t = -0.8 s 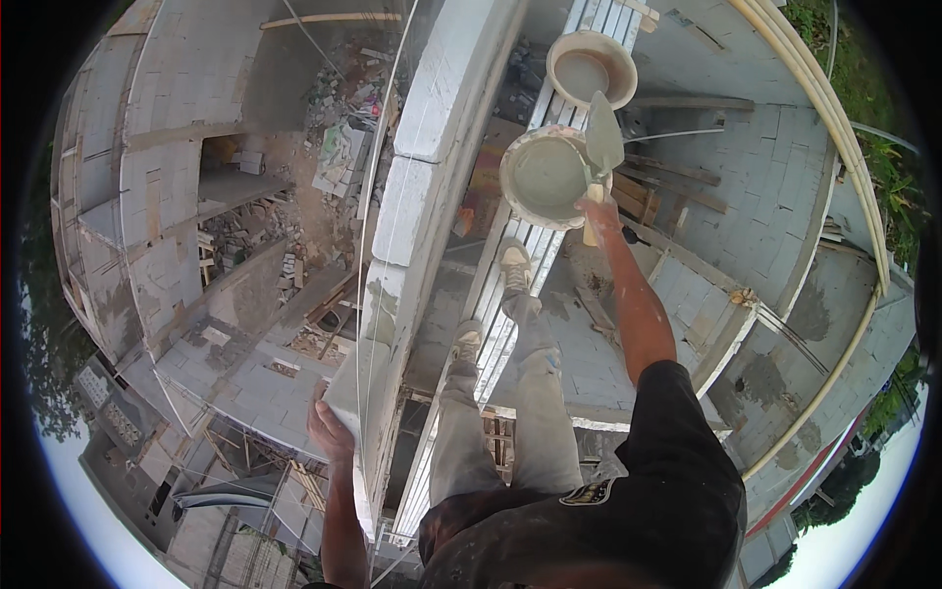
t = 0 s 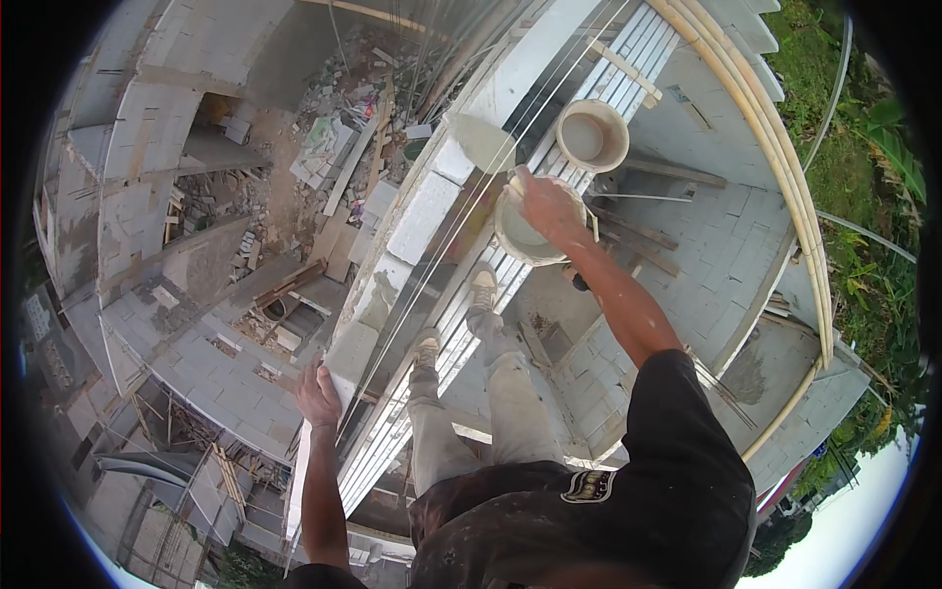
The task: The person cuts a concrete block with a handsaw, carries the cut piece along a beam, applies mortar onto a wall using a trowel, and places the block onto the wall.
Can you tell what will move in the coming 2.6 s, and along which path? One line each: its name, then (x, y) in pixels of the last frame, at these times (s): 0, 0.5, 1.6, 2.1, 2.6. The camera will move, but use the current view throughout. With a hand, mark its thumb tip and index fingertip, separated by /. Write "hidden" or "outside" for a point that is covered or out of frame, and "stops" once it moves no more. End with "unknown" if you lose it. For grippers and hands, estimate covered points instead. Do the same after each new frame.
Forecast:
pointed metal trowel with wooden handle: (492, 153) (454, 221) (463, 211) (496, 125) (541, 200)
right hand: (511, 191)/(525, 181) (477, 261)/(490, 241) (467, 266)/(487, 247) (487, 139)/(482, 148) (525, 237)/(539, 228)

